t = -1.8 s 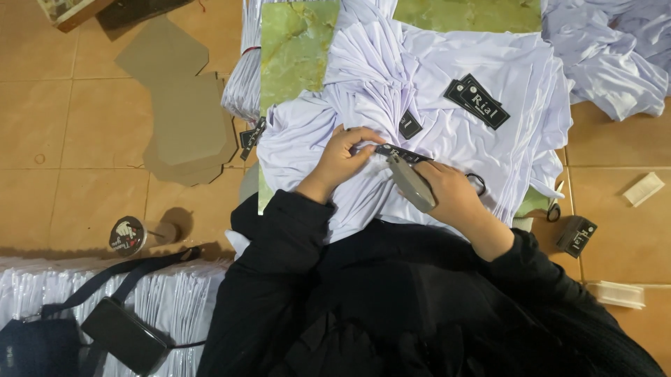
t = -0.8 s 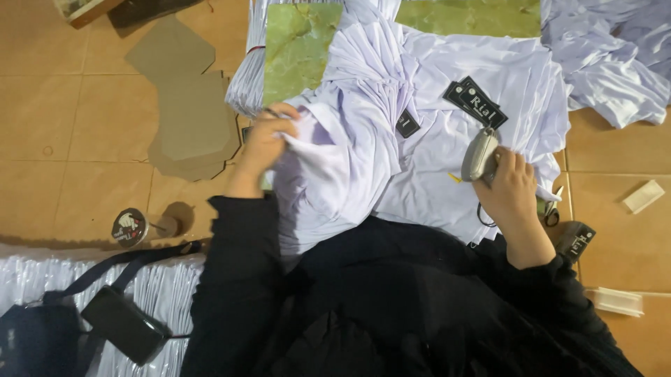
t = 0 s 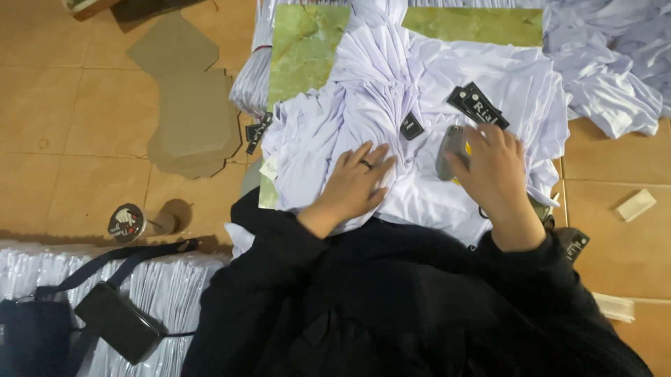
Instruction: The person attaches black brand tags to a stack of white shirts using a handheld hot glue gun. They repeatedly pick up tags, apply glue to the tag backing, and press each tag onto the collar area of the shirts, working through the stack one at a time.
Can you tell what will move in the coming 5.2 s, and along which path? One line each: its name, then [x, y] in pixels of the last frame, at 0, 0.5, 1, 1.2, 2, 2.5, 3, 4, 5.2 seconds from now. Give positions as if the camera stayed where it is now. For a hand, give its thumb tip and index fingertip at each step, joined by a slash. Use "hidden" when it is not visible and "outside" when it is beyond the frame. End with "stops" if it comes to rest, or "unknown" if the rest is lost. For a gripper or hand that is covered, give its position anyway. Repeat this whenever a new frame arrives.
gray and yellow tagging gun: [453, 154] [480, 160] stops
black Rial brand tag: [483, 109] [483, 109] [483, 109] [483, 109] [483, 109] [483, 109] [483, 109] [503, 111] [403, 161]
white shirt: [369, 134] [379, 131] [387, 133] [391, 137] [394, 176] [388, 171] [391, 176] [381, 176] [373, 178]
left hand: [384, 191]/[394, 161] [390, 200]/[403, 172] [392, 199]/[403, 178] [394, 200]/[402, 179] [394, 138]/[428, 118] [396, 123]/[386, 132] [398, 125]/[392, 138] [395, 125]/[389, 142] [391, 143]/[395, 132]
right hand: [450, 158]/[468, 130] [382, 90]/[380, 80] [410, 117]/[415, 108] [403, 141]/[403, 136] [432, 130]/[428, 132] [424, 134]/[418, 139] [412, 147]/[411, 139] [504, 119]/[508, 120] [408, 167]/[415, 167]

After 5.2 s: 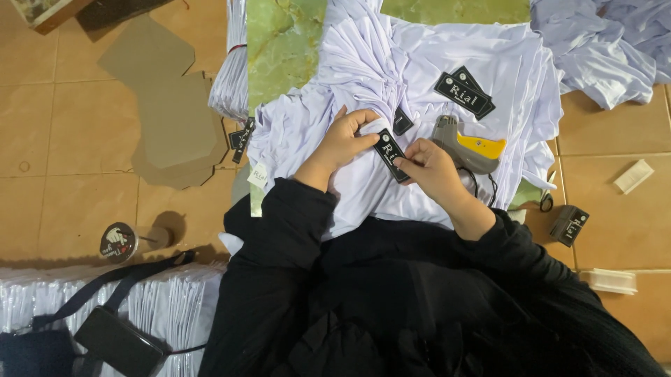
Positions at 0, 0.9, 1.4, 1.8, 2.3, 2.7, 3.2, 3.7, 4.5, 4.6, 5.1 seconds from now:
gray and yellow tagging gun: [465, 148] [465, 148] [465, 148] [465, 148] [447, 152] [465, 154] [399, 181] [399, 180] [420, 159] [422, 157] [447, 134]
black Rial brand tag: [392, 155] [402, 164] [402, 166] [399, 169] [398, 167] [398, 167] [387, 160] [385, 159] [394, 164] stops
left hand: [378, 137]/[381, 126] [386, 147]/[388, 126] [379, 135]/[384, 138] [380, 147]/[381, 145] [376, 145]/[379, 142] [376, 146]/[380, 142] [377, 146]/[381, 138] stops
right hand: [397, 161]/[404, 160] [391, 155]/[397, 149] [388, 153]/[403, 154] [389, 160]/[407, 151] [466, 176]/[465, 139] [448, 174]/[454, 135] [408, 203]/[411, 171] [409, 203]/[411, 171] [403, 178]/[400, 171] [401, 174]/[400, 163] [453, 161]/[469, 127]

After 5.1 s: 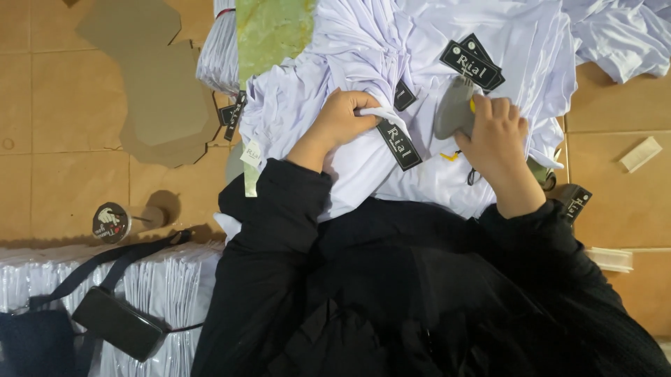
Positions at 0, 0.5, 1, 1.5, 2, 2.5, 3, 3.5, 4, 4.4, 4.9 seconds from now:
gray and yellow tagging gun: [456, 110] [468, 122] [468, 122] [468, 122] [468, 122] [468, 122] [454, 124] [455, 219] [450, 218] [457, 214] [463, 206]
black Rial brand tag: [399, 145] [400, 143] [412, 155] [400, 165] [413, 183] [417, 187] [387, 169] [405, 168] [400, 167] [412, 170] [415, 182]
white shirt: [358, 168] [363, 166] [380, 158] stops
left hand: [377, 119]/[382, 113] [382, 116]/[387, 111] [373, 109]/[378, 74] [398, 152]/[422, 147] [419, 179]/[424, 195] [421, 186]/[421, 192] [388, 161]/[407, 163] [412, 162]/[414, 180] [402, 166]/[418, 165] [416, 169]/[430, 172] [405, 190]/[419, 164]
right hand: [459, 139]/[478, 102] [411, 131]/[417, 117] [422, 171]/[432, 152] [426, 176]/[431, 164] [433, 171]/[434, 162] [433, 189]/[435, 179] [467, 144]/[465, 113] [421, 226]/[434, 151] [417, 228]/[423, 159] [417, 226]/[423, 149] [426, 236]/[425, 157]

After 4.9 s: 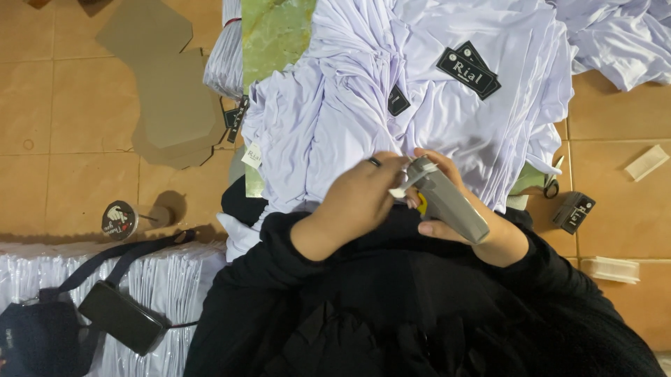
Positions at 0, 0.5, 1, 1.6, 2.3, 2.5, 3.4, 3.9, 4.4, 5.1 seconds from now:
gray and yellow tagging gun: [447, 200] [447, 194] [433, 198] [382, 154] [379, 149] [380, 147] [381, 149] [388, 145] [386, 150] [388, 153]
black Rial brand tag: [405, 178] [405, 185] [401, 181] [368, 152] [366, 146] [366, 145] [367, 146] [369, 145] [371, 150] [370, 152]
white shirt: [351, 137] [351, 137] [344, 154] [328, 148] [324, 146] [323, 146] [334, 166] [337, 171] [340, 173] [334, 171]
left hand: [395, 186]/[409, 161] [415, 197]/[408, 162] [347, 108]/[360, 96] [373, 96]/[367, 102] [373, 98]/[370, 104] [373, 104]/[377, 106] [366, 112]/[369, 111] [363, 111]/[366, 114] [366, 117]/[367, 125] [367, 130]/[367, 126]
right hand: [415, 231]/[414, 154] [428, 232]/[425, 162] [417, 218]/[417, 159] [379, 179]/[385, 120] [376, 171]/[381, 112] [378, 168]/[383, 110] [374, 157]/[392, 127] [387, 144]/[391, 121] [390, 151]/[397, 140] [400, 128]/[398, 133]

